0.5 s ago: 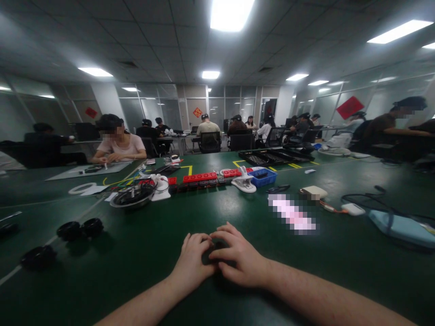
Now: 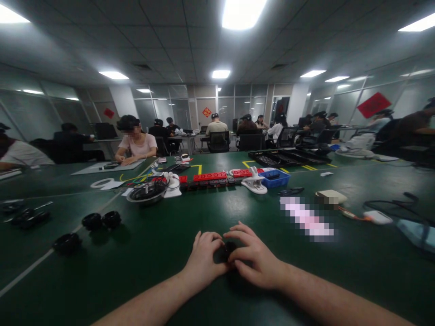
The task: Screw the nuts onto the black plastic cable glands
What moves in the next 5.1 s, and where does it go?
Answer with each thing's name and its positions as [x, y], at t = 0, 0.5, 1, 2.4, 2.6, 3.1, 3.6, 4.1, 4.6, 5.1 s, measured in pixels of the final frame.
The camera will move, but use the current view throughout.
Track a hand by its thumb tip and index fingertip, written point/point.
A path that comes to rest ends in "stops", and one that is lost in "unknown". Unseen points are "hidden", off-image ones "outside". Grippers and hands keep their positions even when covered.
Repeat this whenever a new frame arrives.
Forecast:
black gland nut: [229, 248] [231, 247] [230, 247] [223, 252] [223, 252] [230, 248] [232, 248] [233, 249] [240, 228] [243, 242]
right hand: [239, 263]/[230, 266] [238, 249]/[236, 242] [227, 254]/[233, 236] [226, 263]/[219, 247] [228, 265]/[220, 253] [235, 260]/[233, 262] [231, 250]/[237, 241] [230, 259]/[226, 244] [238, 236]/[236, 220] [240, 252]/[236, 239]

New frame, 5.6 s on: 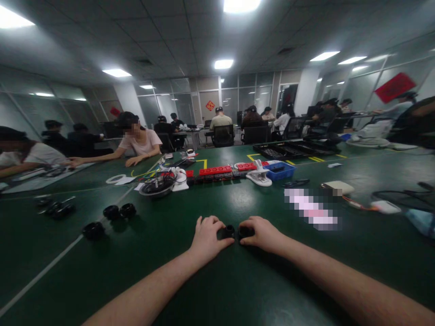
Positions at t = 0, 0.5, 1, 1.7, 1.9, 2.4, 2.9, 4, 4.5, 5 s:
black cable gland body: [228, 232] [149, 223] [116, 226] stops
black gland nut: [245, 233] [246, 233] [246, 232] [244, 234] [242, 233] [237, 237] [211, 228] [110, 208] [111, 216] [116, 222]
left hand: [232, 239]/[225, 230] [157, 222]/[148, 226] [129, 225]/[119, 234] [227, 246]/[220, 231] [246, 245]/[241, 230] [243, 248]/[238, 237] [217, 234]/[209, 228] [115, 211]/[116, 202] [115, 218]/[114, 210] [123, 226]/[120, 217]
right hand: [243, 242]/[239, 229] [242, 242]/[240, 229] [242, 242]/[239, 229] [243, 245]/[236, 221] [242, 249]/[236, 222] [247, 239]/[239, 210] [252, 222]/[242, 211] [256, 214]/[247, 216] stops

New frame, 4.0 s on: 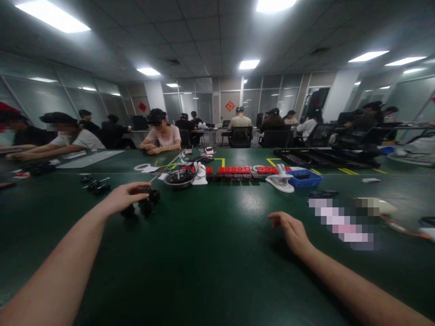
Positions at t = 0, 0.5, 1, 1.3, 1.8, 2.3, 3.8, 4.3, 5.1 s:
black gland nut: [143, 190] [142, 198] [144, 203] stops
black cable gland with nut: [141, 195] [141, 195] [141, 195] [141, 195] [141, 195] [141, 191] hidden hidden [189, 191]
left hand: [148, 193]/[148, 185] [146, 200]/[145, 193] [150, 208]/[148, 200] [151, 207]/[146, 201] [144, 189]/[134, 181] [144, 197]/[145, 190] [162, 189]/[160, 190] unknown
right hand: [281, 217]/[269, 218] [278, 215]/[268, 219] [277, 215]/[269, 220] [276, 216]/[268, 221] [277, 216]/[269, 222] [277, 214]/[269, 221] [273, 212]/[267, 223] stops

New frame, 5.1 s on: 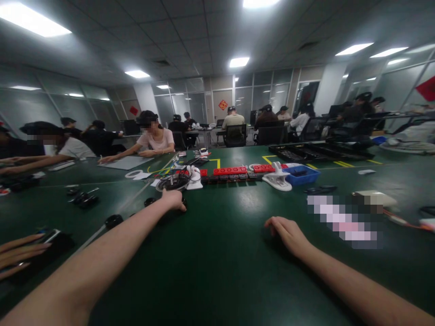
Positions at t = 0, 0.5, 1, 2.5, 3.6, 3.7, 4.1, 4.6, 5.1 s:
black cable gland with nut: [182, 197] [214, 211] [229, 209] stops
black cable gland with nut: [150, 203] [150, 203] [150, 203] [150, 205] [185, 202] [189, 203] [205, 198] [219, 195] [241, 198]
left hand: [186, 211]/[181, 202] [218, 221]/[214, 210] [232, 219]/[227, 207] [158, 202]/[153, 201] [191, 203]/[187, 199] [194, 203]/[189, 199] [211, 198]/[204, 194] [229, 194]/[222, 190] [249, 200]/[242, 192]

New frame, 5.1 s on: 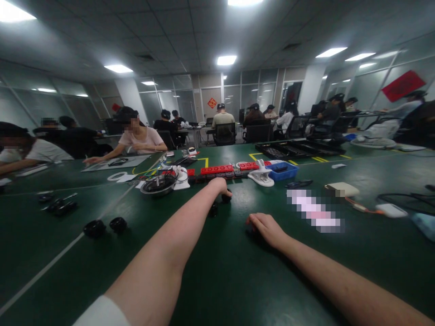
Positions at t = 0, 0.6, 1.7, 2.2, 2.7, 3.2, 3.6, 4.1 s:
black cable gland with nut: [226, 196] [230, 205] stops
black cable gland with nut: [94, 229] [94, 229] [94, 229] [97, 245] [99, 264] [173, 256] [203, 237] [211, 223]
left hand: [234, 198]/[228, 190] [236, 209]/[231, 201] [139, 187]/[135, 179] unknown

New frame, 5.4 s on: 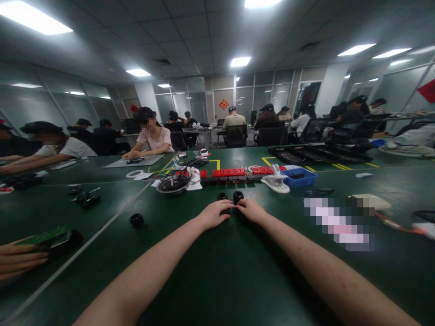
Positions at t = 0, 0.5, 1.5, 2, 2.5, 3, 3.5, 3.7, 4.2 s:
black cable gland body: [137, 222] [137, 222] [137, 221] [137, 224] [171, 251] [229, 256] [247, 227] [249, 222] [247, 217]
black gland nut: [136, 218] [136, 218] [137, 217] [137, 220] [171, 247] [230, 252] [248, 223] [249, 219] [248, 213]
left hand: [228, 216]/[236, 207] [231, 218]/[235, 202] [141, 219]/[131, 207] [142, 225]/[140, 217] [176, 258]/[178, 243] [235, 273]/[236, 252] [254, 238]/[247, 223] [255, 233]/[246, 218] [251, 224]/[250, 202]
right hand: [236, 207]/[236, 206] [239, 210]/[239, 206] [235, 205]/[244, 187] [245, 193]/[249, 186] [247, 195]/[248, 191] [262, 200]/[261, 200] [267, 200]/[259, 205] [267, 200]/[258, 206] [267, 200]/[259, 209]

